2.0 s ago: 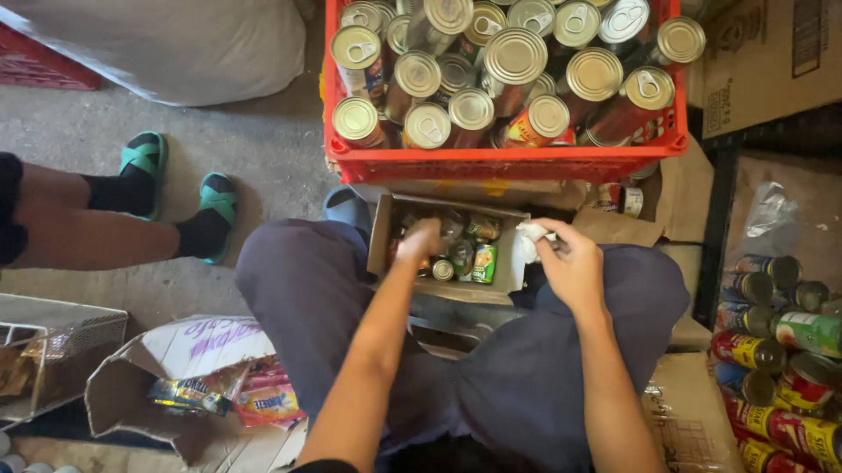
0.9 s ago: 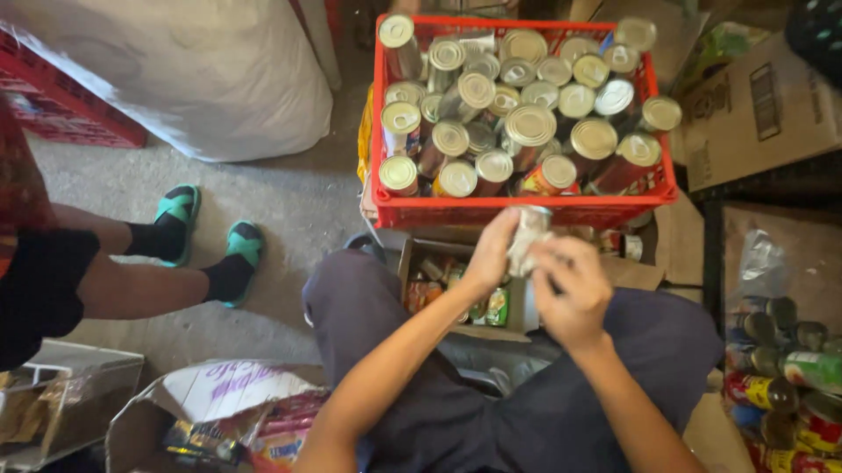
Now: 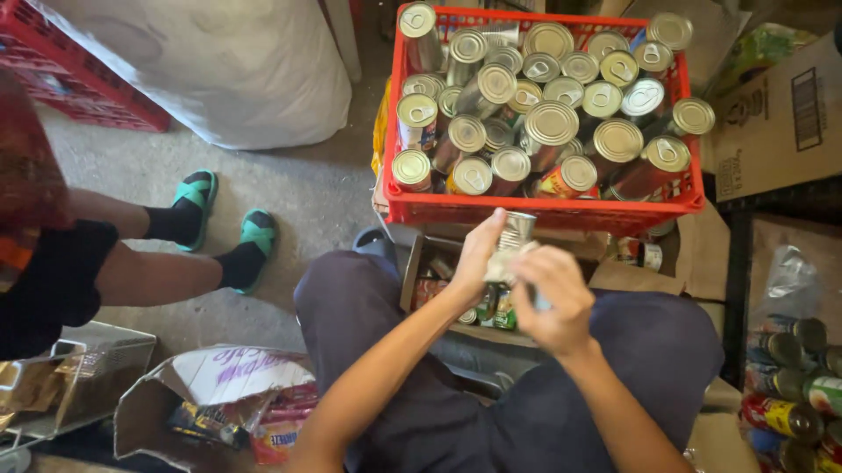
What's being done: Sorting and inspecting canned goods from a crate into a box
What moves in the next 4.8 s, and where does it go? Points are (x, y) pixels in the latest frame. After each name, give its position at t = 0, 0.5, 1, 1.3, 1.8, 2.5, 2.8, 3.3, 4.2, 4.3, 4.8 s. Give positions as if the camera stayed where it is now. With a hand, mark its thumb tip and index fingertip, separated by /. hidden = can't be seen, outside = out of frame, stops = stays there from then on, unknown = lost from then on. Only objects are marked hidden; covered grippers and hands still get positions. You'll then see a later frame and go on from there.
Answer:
crumpled white wiping cloth: (507, 265) (481, 273) (487, 274) (492, 274) (479, 283) (520, 245) (481, 292) (485, 278) (474, 299) (474, 291) (486, 294)
small ribbed silver can: (514, 236) (491, 247) (497, 255) (497, 251) (495, 254) (502, 268) (494, 258) (497, 255) (488, 258) stops
left hand: (501, 213)/(514, 222) (475, 213)/(483, 232) (495, 220)/(495, 238) (487, 212)/(498, 237) (492, 217)/(495, 239) (502, 224)/(511, 248) (485, 224)/(495, 246) (491, 220)/(502, 247) (487, 210)/(499, 226) (482, 222)/(491, 238) (482, 226)/(494, 245)
right hand: (516, 269)/(505, 265) (495, 281)/(486, 278) (504, 275)/(495, 275) (505, 276)/(500, 277) (495, 290)/(490, 285) (533, 254)/(528, 242) (493, 295)/(488, 286) (502, 281)/(495, 276) (488, 304)/(481, 294) (492, 292)/(484, 286) (498, 296)/(490, 286)

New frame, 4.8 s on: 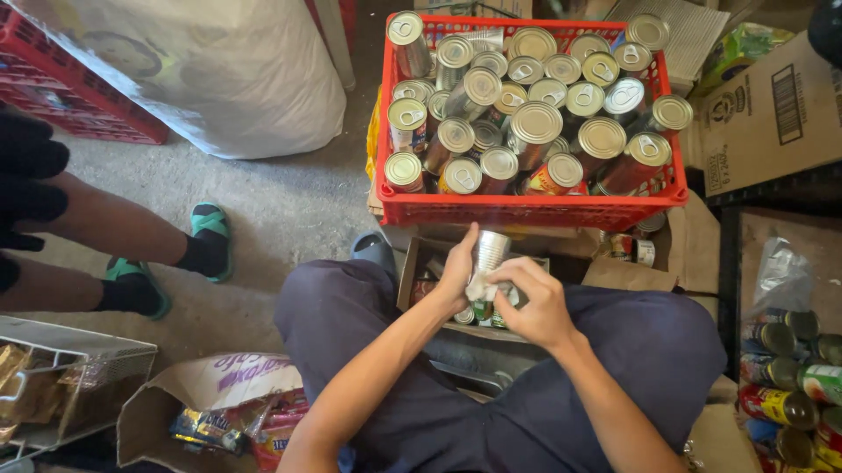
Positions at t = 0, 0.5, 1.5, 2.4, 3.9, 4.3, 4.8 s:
crumpled white wiping cloth: (484, 289) (547, 246) (526, 251) (506, 272) (496, 256) (498, 247) (506, 262)
small ribbed silver can: (491, 258) (508, 256) (507, 265) (500, 259) (487, 254) (494, 260) (493, 249)
left hand: (478, 224)/(491, 243) (527, 287)/(518, 237) (497, 277)/(515, 248) (490, 269)/(508, 240) (480, 219)/(493, 240) (488, 218)/(504, 241) (485, 220)/(493, 241)
right hand: (495, 291)/(488, 280) (558, 256)/(552, 242) (526, 259)/(531, 257) (509, 280)/(515, 276) (516, 260)/(513, 257) (512, 261)/(509, 267) (507, 278)/(511, 278)

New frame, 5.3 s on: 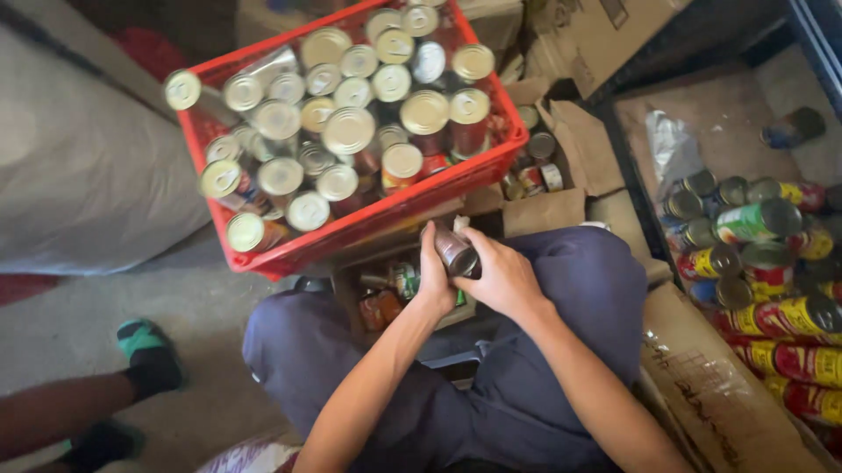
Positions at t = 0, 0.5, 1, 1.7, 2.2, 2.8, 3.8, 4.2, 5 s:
crumpled white wiping cloth: (462, 225) (488, 297) (478, 292) (444, 274) (466, 291) (448, 279) (415, 312) (420, 296) (407, 298)
small ribbed silver can: (455, 252) (542, 186) (537, 180) hidden hidden hidden hidden hidden hidden
small ribbed silver can: hidden hidden hidden hidden hidden hidden (413, 284) (409, 277) (401, 296)
left hand: (425, 217)/(451, 229) (491, 274)/(481, 288) (472, 271)/(466, 284) (436, 264)/(441, 266) (401, 271)/(395, 266) (421, 294)/(407, 290) (396, 269)/(417, 266) (400, 268)/(409, 269) (391, 277)/(401, 265)
right hand: (457, 283)/(463, 234) (540, 183)/(558, 186) (560, 169)/(557, 184) (447, 285)/(441, 267) (479, 296)/(472, 280) (461, 282)/(453, 269) (425, 321)/(414, 316) (431, 307)/(426, 297) (419, 320)/(410, 318)

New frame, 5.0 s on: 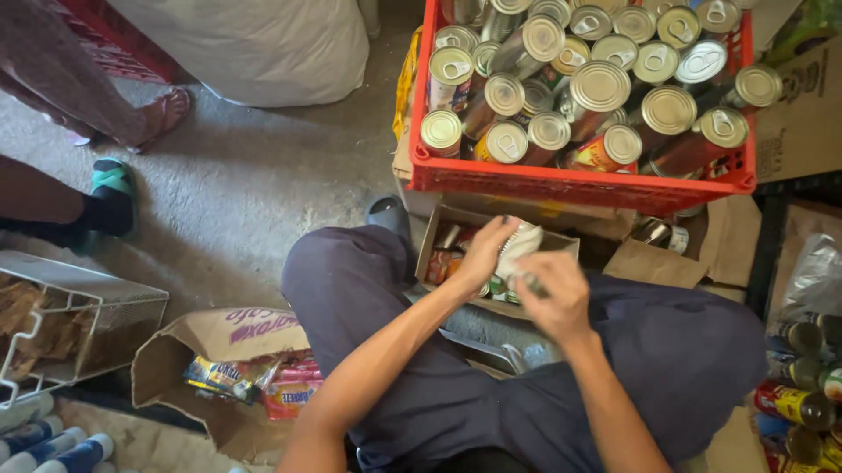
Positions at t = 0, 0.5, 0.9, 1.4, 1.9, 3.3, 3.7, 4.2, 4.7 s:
crumpled white wiping cloth: (521, 248) (539, 226) (541, 226) (521, 222) (532, 216) (534, 218) (533, 219) (526, 233) (515, 239)
left hand: (522, 221)/(524, 218) (526, 224)/(532, 223) (533, 223)/(533, 229) (511, 213)/(513, 221) (513, 213)/(520, 223) (503, 207)/(518, 223) (517, 212)/(523, 227) (512, 207)/(514, 220) (508, 209)/(509, 225)
right hand: (518, 274)/(516, 267) (546, 241)/(550, 235) (551, 236)/(556, 227) (490, 280)/(514, 231) (506, 263)/(535, 218) (514, 265)/(531, 220) (515, 266)/(532, 224) (499, 298)/(525, 238) (487, 301)/(513, 254)

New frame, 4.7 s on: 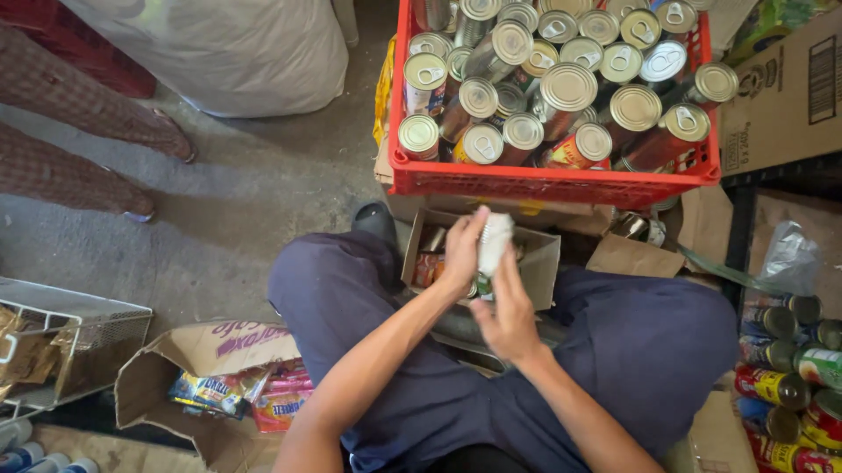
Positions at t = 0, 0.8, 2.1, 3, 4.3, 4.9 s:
crumpled white wiping cloth: (496, 239) (555, 236) (523, 261) (531, 262) (526, 257) (515, 267)
small ribbed silver can: (489, 247) (505, 234) (507, 252) (480, 242) (478, 229) (485, 234)
left hand: (488, 210)/(491, 226) (512, 257)/(507, 209) (502, 270)/(511, 233) (471, 209)/(484, 222) (484, 201)/(484, 221) (492, 208)/(488, 225)
right hand: (471, 301)/(495, 254) (558, 253)/(570, 239) (512, 268)/(510, 266) (527, 264)/(528, 259) (512, 247)/(515, 250) (497, 259)/(499, 258)

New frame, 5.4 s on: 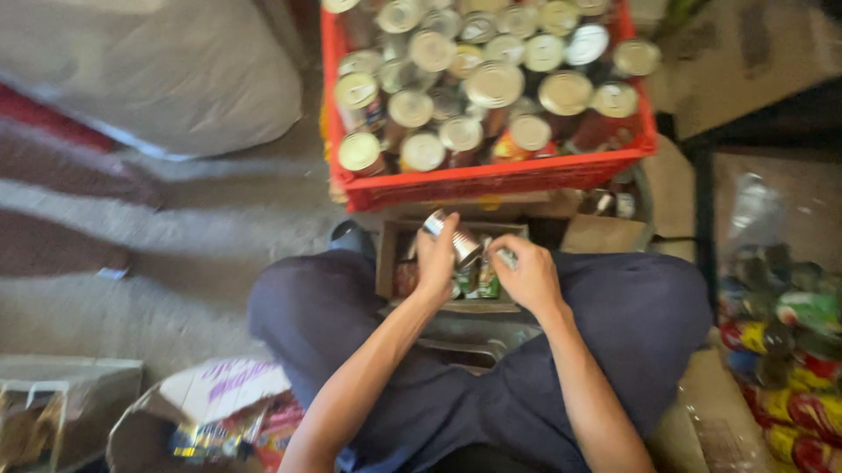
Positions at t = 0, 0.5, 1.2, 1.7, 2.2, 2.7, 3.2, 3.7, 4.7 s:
crumpled white wiping cloth: (505, 256) (542, 276) (608, 230) (572, 248) (567, 259) (589, 250) (515, 251) (491, 244) (487, 227)
small ribbed silver can: (451, 236) (523, 238) (628, 196) hidden hidden hidden hidden hidden hidden
green-labelled fruit can: hidden hidden hidden (464, 276) (464, 276) (477, 279) (492, 254) (491, 246) (488, 243)
left hand: (467, 213)/(457, 227) (533, 235)/(503, 228) (525, 260)/(503, 249) (427, 257)/(423, 255) (458, 264)/(440, 258) (466, 283)/(466, 277) (486, 226)/(500, 220) (491, 220)/(497, 230) (481, 221)/(492, 221)
right hand: (491, 258)/(488, 250) (526, 250)/(525, 254) (641, 205)/(616, 216) (591, 231)/(582, 235) (583, 239)/(576, 243) (603, 239)/(589, 216) (526, 263)/(515, 244) (468, 283)/(489, 234) (470, 279)/(497, 221)

